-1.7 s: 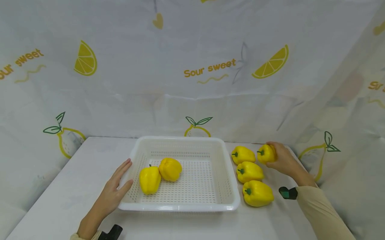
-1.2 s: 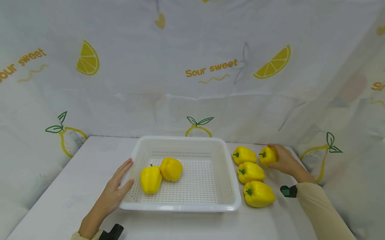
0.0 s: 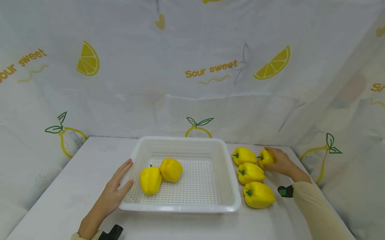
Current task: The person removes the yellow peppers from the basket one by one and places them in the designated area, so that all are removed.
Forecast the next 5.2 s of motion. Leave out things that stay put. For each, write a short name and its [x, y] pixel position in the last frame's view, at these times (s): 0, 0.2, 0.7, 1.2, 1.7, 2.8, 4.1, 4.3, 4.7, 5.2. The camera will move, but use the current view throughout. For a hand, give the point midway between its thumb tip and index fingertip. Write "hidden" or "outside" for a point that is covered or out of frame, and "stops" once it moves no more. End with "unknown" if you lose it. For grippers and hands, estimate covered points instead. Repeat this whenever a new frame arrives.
right hand: [270, 158] [269, 158] [268, 156] [266, 154] [261, 152] [242, 147] [210, 144] [207, 145] [199, 148] [192, 154]

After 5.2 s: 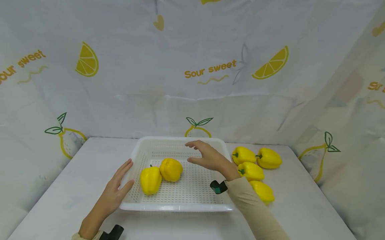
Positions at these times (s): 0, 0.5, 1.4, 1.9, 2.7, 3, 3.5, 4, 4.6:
darker yellow bell pepper: [171, 170] [171, 170] [171, 169] [174, 170] [180, 173] [180, 170] [187, 170] stops
right hand: [191, 153] [185, 158] [176, 169] [178, 169] [182, 173] [184, 171] [190, 172] [187, 173] [188, 175]

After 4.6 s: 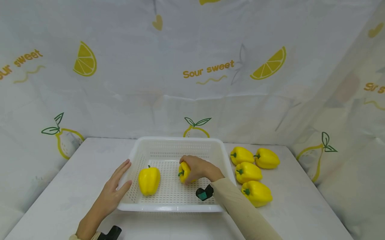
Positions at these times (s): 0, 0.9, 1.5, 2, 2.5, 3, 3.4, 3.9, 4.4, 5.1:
darker yellow bell pepper: [185, 173] [182, 167] [185, 159] [193, 157] [203, 158] [215, 158] [228, 159] [242, 159] [252, 162] [265, 166]
right hand: [186, 175] [183, 169] [186, 161] [193, 159] [203, 160] [216, 159] [228, 159] [242, 160] [252, 161] [266, 166]

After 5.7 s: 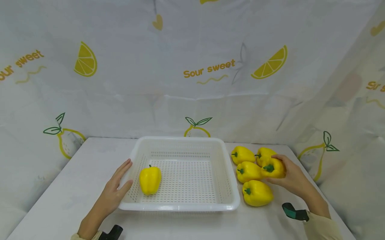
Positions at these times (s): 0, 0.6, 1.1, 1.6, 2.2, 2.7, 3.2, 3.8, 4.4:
right hand: [274, 169] [277, 171] [278, 174] [278, 174] [277, 173] [278, 174] [275, 170] [271, 167] [264, 161]

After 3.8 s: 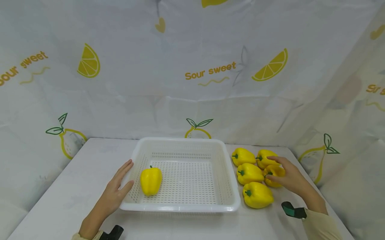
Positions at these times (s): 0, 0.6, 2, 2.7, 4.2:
right hand: [272, 169] [264, 163] [243, 158] [231, 154] [193, 161]

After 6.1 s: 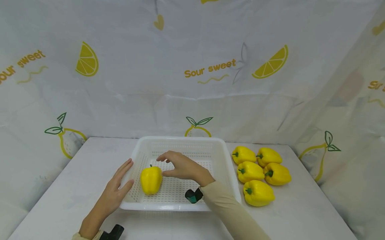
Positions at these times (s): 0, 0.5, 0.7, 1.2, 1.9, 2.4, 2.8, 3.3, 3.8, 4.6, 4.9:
right hand: [164, 169] [158, 172] [156, 172] [155, 175] [155, 179] [155, 182] [158, 177] [157, 175] [157, 174] [157, 176] [157, 179]

